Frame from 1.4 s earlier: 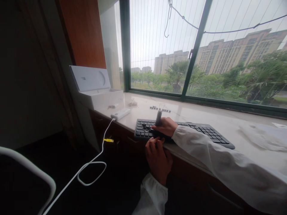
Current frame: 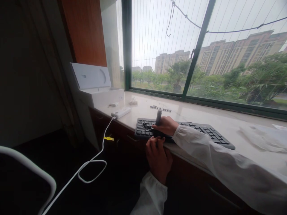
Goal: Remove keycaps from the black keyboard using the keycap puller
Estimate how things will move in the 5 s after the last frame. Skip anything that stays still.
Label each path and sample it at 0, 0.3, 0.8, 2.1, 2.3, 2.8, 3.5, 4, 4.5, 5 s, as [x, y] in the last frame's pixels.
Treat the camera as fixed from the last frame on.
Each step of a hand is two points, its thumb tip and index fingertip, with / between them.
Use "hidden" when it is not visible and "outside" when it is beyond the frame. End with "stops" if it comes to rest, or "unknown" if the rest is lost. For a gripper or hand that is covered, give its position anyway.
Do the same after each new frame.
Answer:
dark gray keycap puller: [158, 118] [159, 118] [158, 119] [157, 124] [157, 124] [156, 124] [157, 125] [162, 116] [159, 119] [158, 122]
right hand: [153, 126]/[159, 129] [153, 126]/[160, 129] [154, 127]/[158, 130] [154, 126]/[155, 126] [154, 126]/[155, 125] [154, 126]/[156, 126] [154, 126]/[156, 125] [154, 122]/[164, 127] [153, 126]/[160, 130] [153, 126]/[156, 126]

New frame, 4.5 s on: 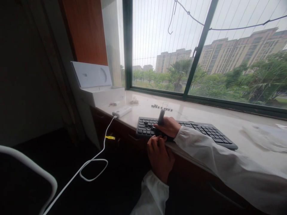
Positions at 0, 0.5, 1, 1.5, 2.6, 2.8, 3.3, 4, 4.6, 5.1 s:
dark gray keycap puller: [161, 118] [160, 121] [159, 122] [159, 122] [158, 123] [159, 122] [166, 114] [161, 122] [160, 122] [158, 124]
right hand: [154, 125]/[161, 129] [155, 125]/[158, 125] [155, 125]/[157, 124] [155, 125]/[157, 125] [154, 126]/[157, 124] [156, 124]/[158, 123] [158, 119]/[164, 123] [158, 125]/[161, 126] [158, 127]/[162, 127] [158, 127]/[162, 126]

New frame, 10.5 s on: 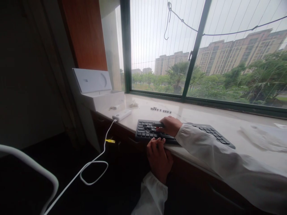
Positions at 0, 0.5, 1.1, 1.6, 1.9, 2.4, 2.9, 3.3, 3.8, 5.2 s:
dark gray keycap puller: [158, 125] [156, 128] [155, 130] [155, 129] [154, 129] [154, 129] [155, 129] [156, 127] [158, 127] [158, 125]

